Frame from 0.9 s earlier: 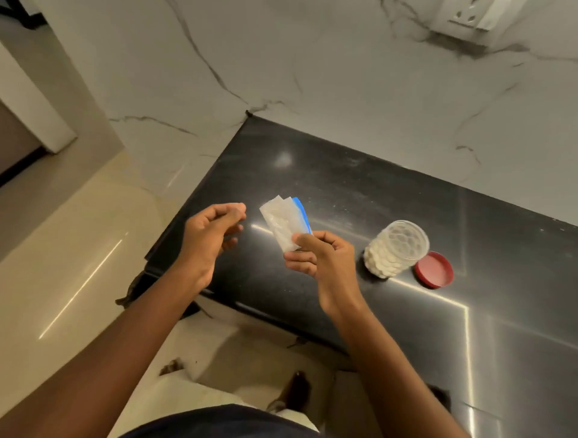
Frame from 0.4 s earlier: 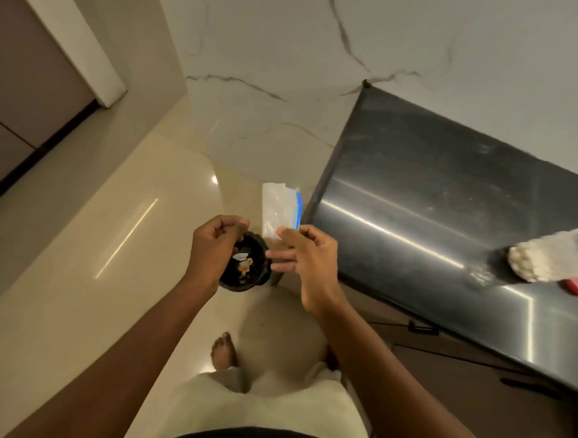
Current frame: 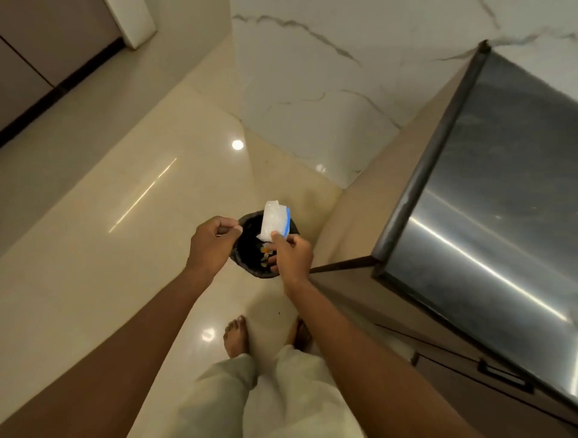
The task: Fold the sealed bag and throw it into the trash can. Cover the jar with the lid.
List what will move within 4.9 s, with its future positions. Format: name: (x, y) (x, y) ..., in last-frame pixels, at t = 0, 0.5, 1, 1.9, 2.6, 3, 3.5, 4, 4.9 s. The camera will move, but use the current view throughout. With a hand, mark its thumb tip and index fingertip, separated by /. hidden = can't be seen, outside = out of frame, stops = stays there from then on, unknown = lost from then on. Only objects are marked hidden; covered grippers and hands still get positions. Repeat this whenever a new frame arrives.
folded plastic bag with blue zip strip: (275, 221) (268, 240) (261, 266) hidden hidden hidden hidden hidden hidden
left hand: (239, 230)/(240, 227) (247, 237)/(247, 234) (241, 273)/(245, 271) outside outside outside outside outside outside
right hand: (275, 236)/(274, 246) (270, 246)/(281, 250) (290, 268)/(295, 250) outside outside outside outside outside outside

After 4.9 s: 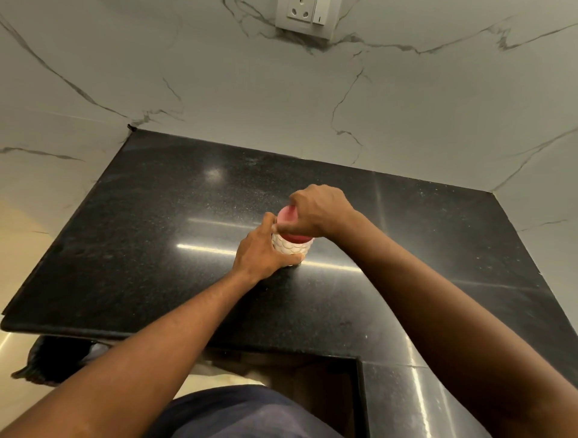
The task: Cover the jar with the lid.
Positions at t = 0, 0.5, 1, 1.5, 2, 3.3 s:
clear textured plastic jar: (290, 244) (288, 242) (287, 243) (292, 243) (291, 243) (256, 192)
red round jar lid: (294, 223) (293, 224) (292, 226) (294, 224) (294, 222) (262, 174)
left hand: (306, 258)/(280, 222) (307, 257)/(280, 223) (307, 256)/(280, 218) (306, 256)/(280, 219) (305, 256)/(280, 226) (260, 212)/(251, 180)
right hand: (275, 221)/(297, 212) (287, 236)/(282, 208) (287, 245)/(273, 208) (273, 212)/(304, 212) (267, 218)/(310, 221) (248, 201)/(275, 177)

